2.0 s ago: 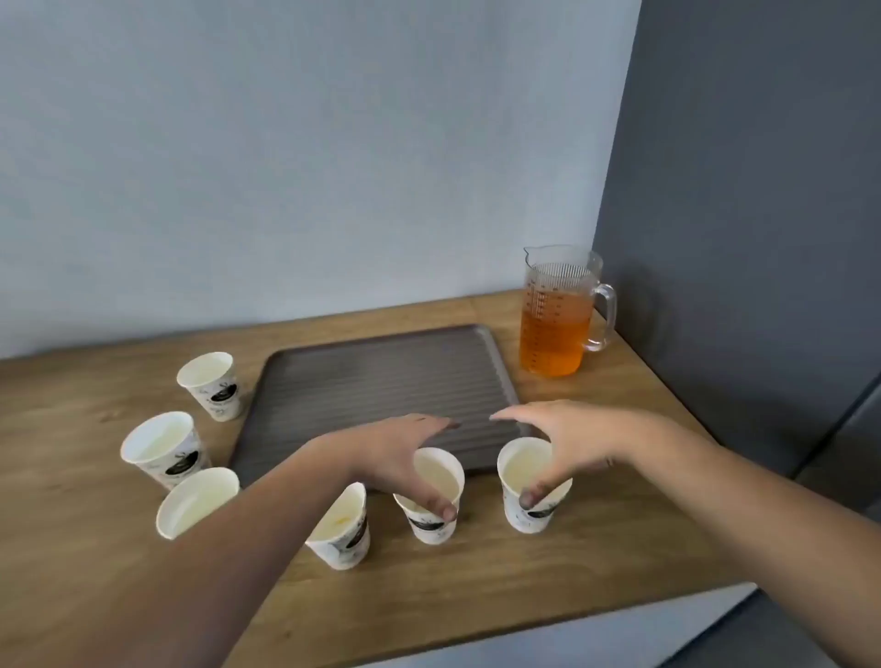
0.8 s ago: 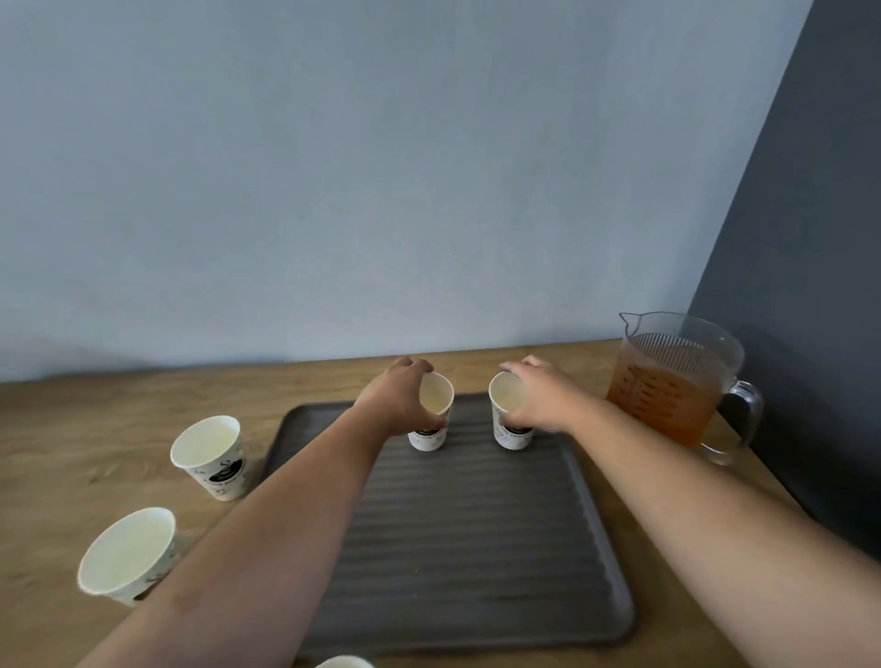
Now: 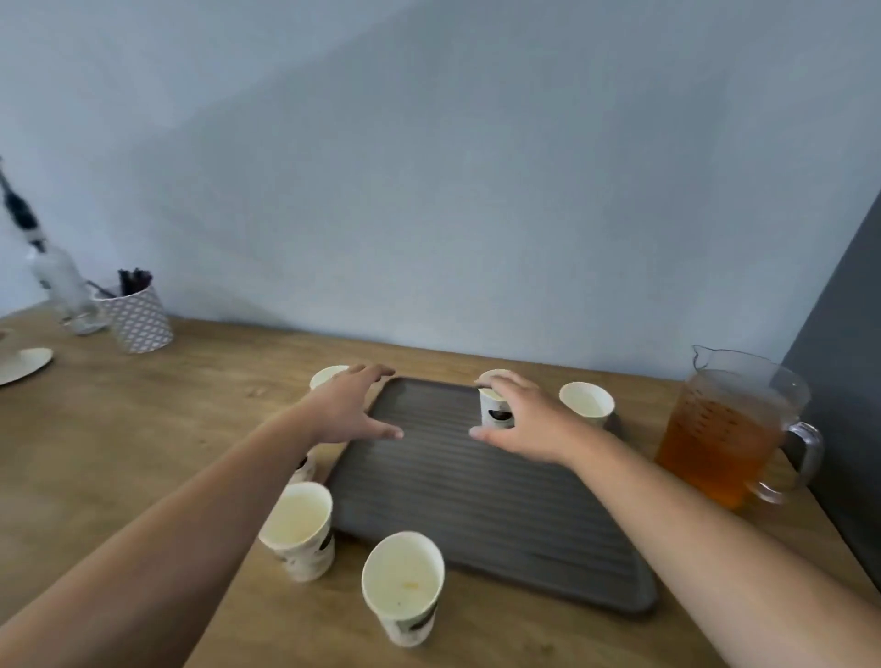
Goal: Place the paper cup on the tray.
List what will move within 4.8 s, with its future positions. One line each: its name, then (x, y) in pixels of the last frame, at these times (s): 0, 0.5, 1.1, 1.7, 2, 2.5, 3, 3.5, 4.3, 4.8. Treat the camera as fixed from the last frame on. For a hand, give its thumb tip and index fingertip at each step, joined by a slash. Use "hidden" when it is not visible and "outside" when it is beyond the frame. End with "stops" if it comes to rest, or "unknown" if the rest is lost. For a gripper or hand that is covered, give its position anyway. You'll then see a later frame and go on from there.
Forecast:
white printed paper cup: (405, 588) (409, 576) (439, 455) (434, 388) stops
white printed paper cup: (300, 530) (297, 543) (350, 451) (388, 439) stops
white printed paper cup: (301, 470) (301, 470) (301, 470) (301, 470) (301, 470) (301, 470) (288, 449) (311, 369) (485, 472) (493, 480)
white printed paper cup: (328, 379) (328, 379) (328, 379) (328, 379) (328, 379) (328, 379) (329, 397) (382, 339) (572, 488) (577, 495)
left hand: (404, 435)/(394, 368) (304, 568)/(315, 469) (356, 461)/(362, 393) (393, 455)/(402, 402) (398, 462)/(407, 405) (323, 432)/(319, 367) (299, 462)/(301, 411) (327, 378)/(322, 329) (506, 480)/(494, 423) (524, 483)/(514, 403)
right hand: (468, 429)/(471, 381) (396, 642)/(364, 531) (422, 467)/(412, 406) (416, 385)/(427, 348) (409, 390)/(426, 350) (355, 365)/(365, 331) (319, 409)/(324, 362) (372, 352)/(376, 299) (552, 492)/(567, 431) (548, 475)/(580, 415)

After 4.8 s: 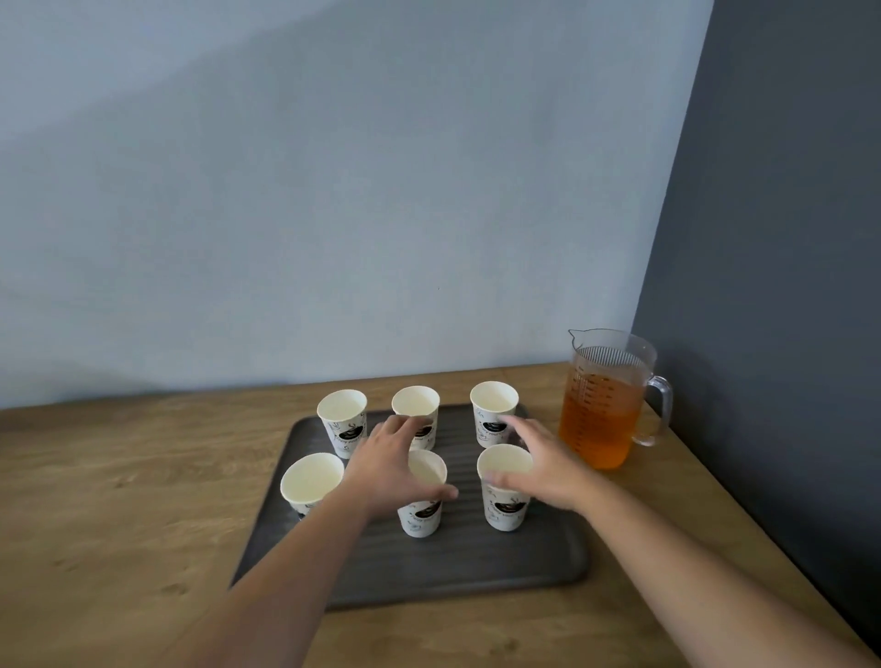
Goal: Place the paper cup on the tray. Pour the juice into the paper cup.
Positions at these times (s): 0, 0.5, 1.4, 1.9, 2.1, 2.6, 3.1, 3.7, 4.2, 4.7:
left hand: (459, 491)/(434, 415) (505, 422)/(495, 373) (512, 409)/(484, 378) (512, 415)/(488, 381) (511, 416)/(487, 381) (510, 417)/(486, 381) stops
right hand: (479, 476)/(494, 412) (620, 378)/(626, 371) (663, 370)/(655, 394) (629, 326)/(624, 348) (614, 329)/(616, 353) (589, 334)/(604, 358) (579, 335)/(602, 353) (574, 336)/(604, 350) (570, 335)/(599, 347) (570, 332)/(599, 345)

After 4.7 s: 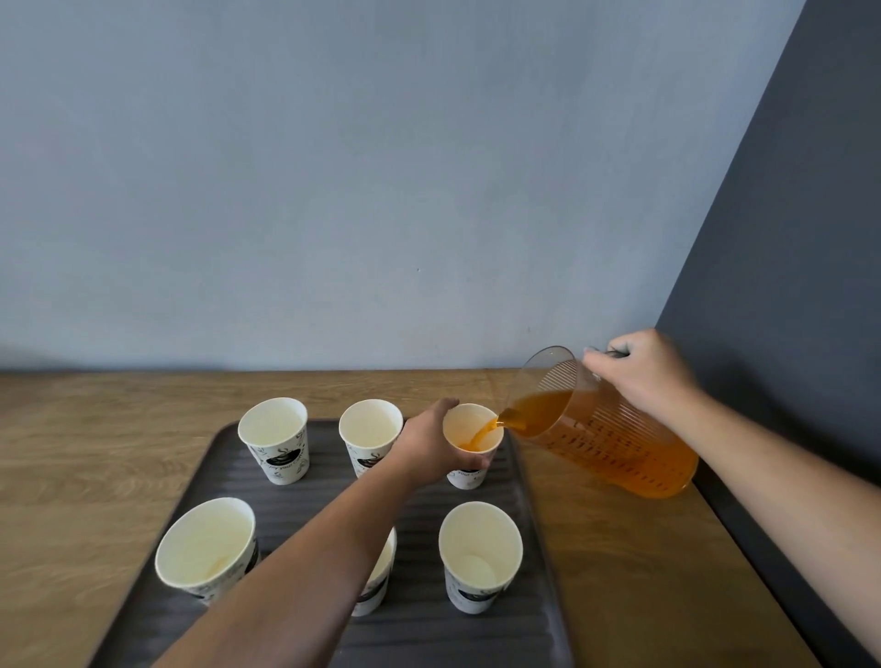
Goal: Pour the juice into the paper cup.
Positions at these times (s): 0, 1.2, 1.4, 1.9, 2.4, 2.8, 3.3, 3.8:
clear measuring jug of orange juice: (603, 428) (602, 423) (601, 423) (600, 427) (600, 425) (595, 428) (640, 468) (664, 554)
left hand: (491, 462)/(457, 397) (481, 464)/(458, 400) (481, 464)/(458, 399) (480, 464)/(457, 399) (480, 463)/(458, 400) (479, 462)/(451, 398) (481, 563)/(458, 448) (494, 586)/(480, 479)
right hand: (582, 353)/(619, 376) (578, 351)/(625, 368) (577, 350)/(622, 370) (575, 354)/(614, 380) (576, 351)/(614, 375) (597, 352)/(616, 383) (676, 362)/(683, 406) (661, 443)/(697, 510)

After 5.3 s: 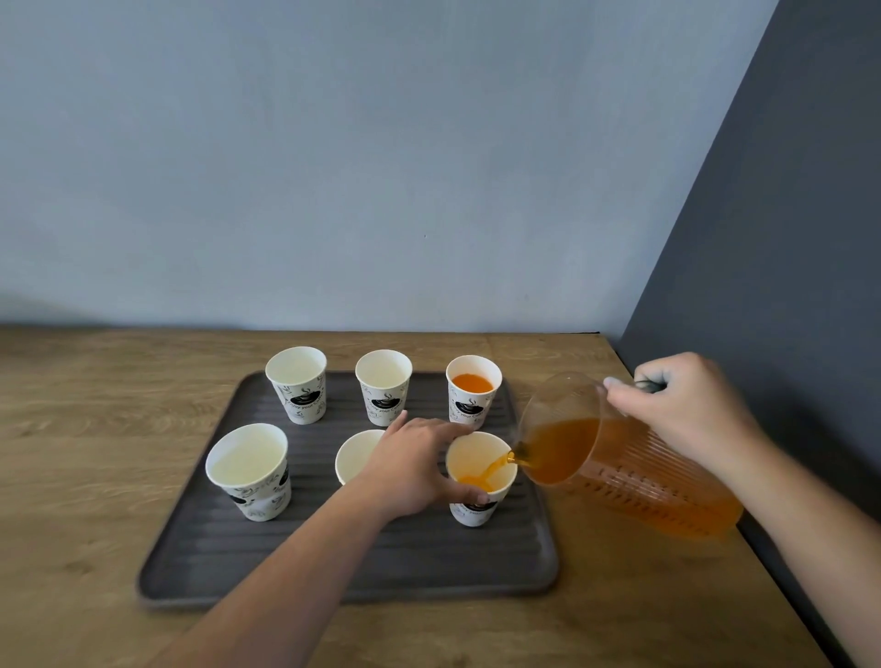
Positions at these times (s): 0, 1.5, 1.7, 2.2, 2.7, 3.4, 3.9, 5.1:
white printed paper cup: (363, 468) (363, 468) (363, 468) (363, 468) (363, 468) (363, 468) (361, 493) (335, 529)
clear measuring jug of orange juice: (626, 460) (623, 454) (623, 455) (619, 455) (620, 461) (556, 441) (526, 438) (489, 586)
left hand: (488, 496)/(477, 419) (485, 496)/(472, 418) (486, 495)/(474, 418) (486, 496)/(474, 419) (484, 495)/(464, 398) (398, 505)/(364, 412) (399, 505)/(376, 433) (382, 542)/(371, 456)
right hand: (600, 382)/(662, 412) (592, 374)/(653, 404) (591, 374)/(652, 404) (593, 376)/(655, 405) (631, 366)/(665, 418) (541, 334)/(599, 376) (507, 330)/(574, 371) (467, 443)/(517, 523)

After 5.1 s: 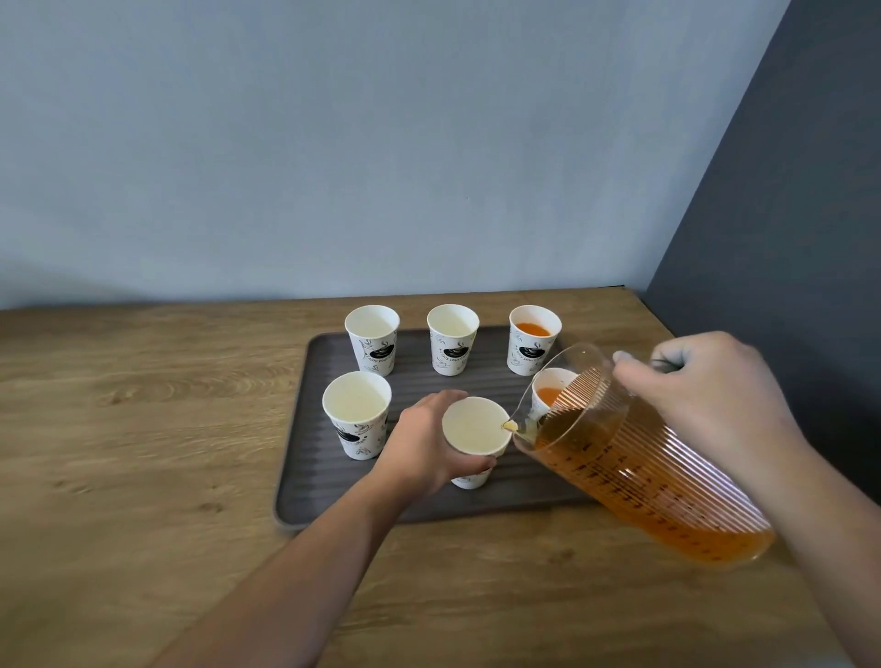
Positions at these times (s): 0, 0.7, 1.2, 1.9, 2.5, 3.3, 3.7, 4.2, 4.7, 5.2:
white printed paper cup: (475, 441) (474, 442) (474, 442) (474, 442) (473, 442) (475, 442) (474, 442) (474, 440) (470, 420) (467, 421)
clear measuring jug of orange juice: (640, 459) (637, 455) (636, 455) (635, 451) (632, 448) (633, 444) (631, 443) (636, 447) (674, 345) (627, 233)
left hand: (495, 460)/(467, 392) (496, 461)/(467, 390) (497, 463)/(466, 389) (496, 465)/(467, 389) (495, 463)/(466, 388) (497, 465)/(467, 389) (498, 465)/(467, 390) (497, 457)/(464, 388) (504, 435)/(460, 366) (474, 325)/(436, 272)
right hand: (604, 351)/(657, 409) (594, 346)/(651, 399) (589, 349)/(639, 401) (584, 343)/(632, 395) (579, 343)/(634, 391) (579, 332)/(635, 384) (589, 334)/(646, 382) (650, 327)/(690, 386) (715, 228)/(762, 268) (641, 139)/(661, 170)

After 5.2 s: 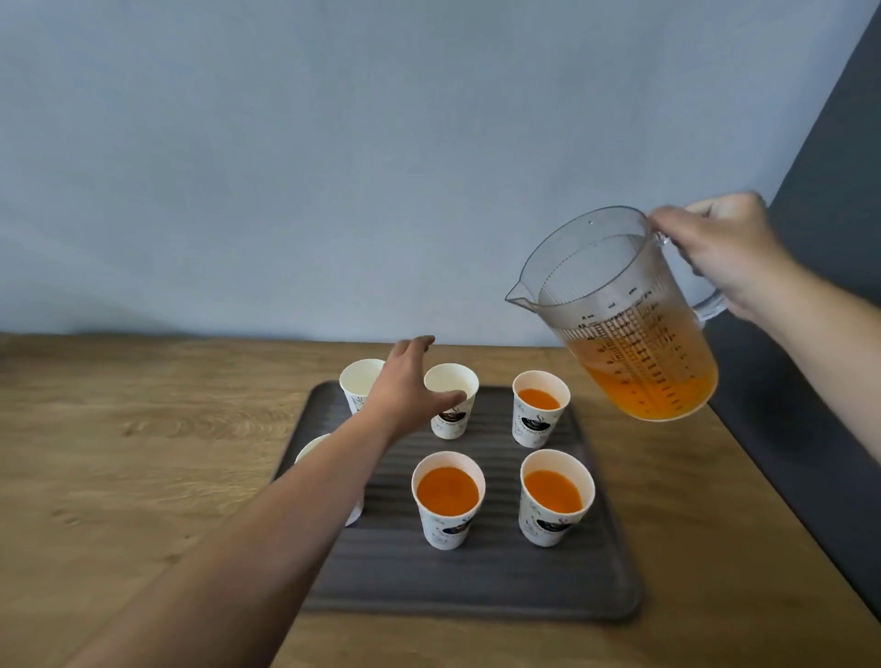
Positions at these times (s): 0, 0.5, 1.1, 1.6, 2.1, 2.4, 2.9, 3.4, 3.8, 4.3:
clear measuring jug of orange juice: (624, 315) (554, 314) (521, 323) (519, 327) (522, 325) stops
left hand: (462, 394)/(431, 334) (475, 407)/(434, 356) (468, 404)/(438, 364) stops
right hand: (636, 216)/(665, 248) (544, 252)/(588, 266) (499, 282)/(536, 290) (495, 286)/(530, 293) (495, 283)/(530, 291) (503, 284)/(539, 292) (495, 287)/(533, 292) stops

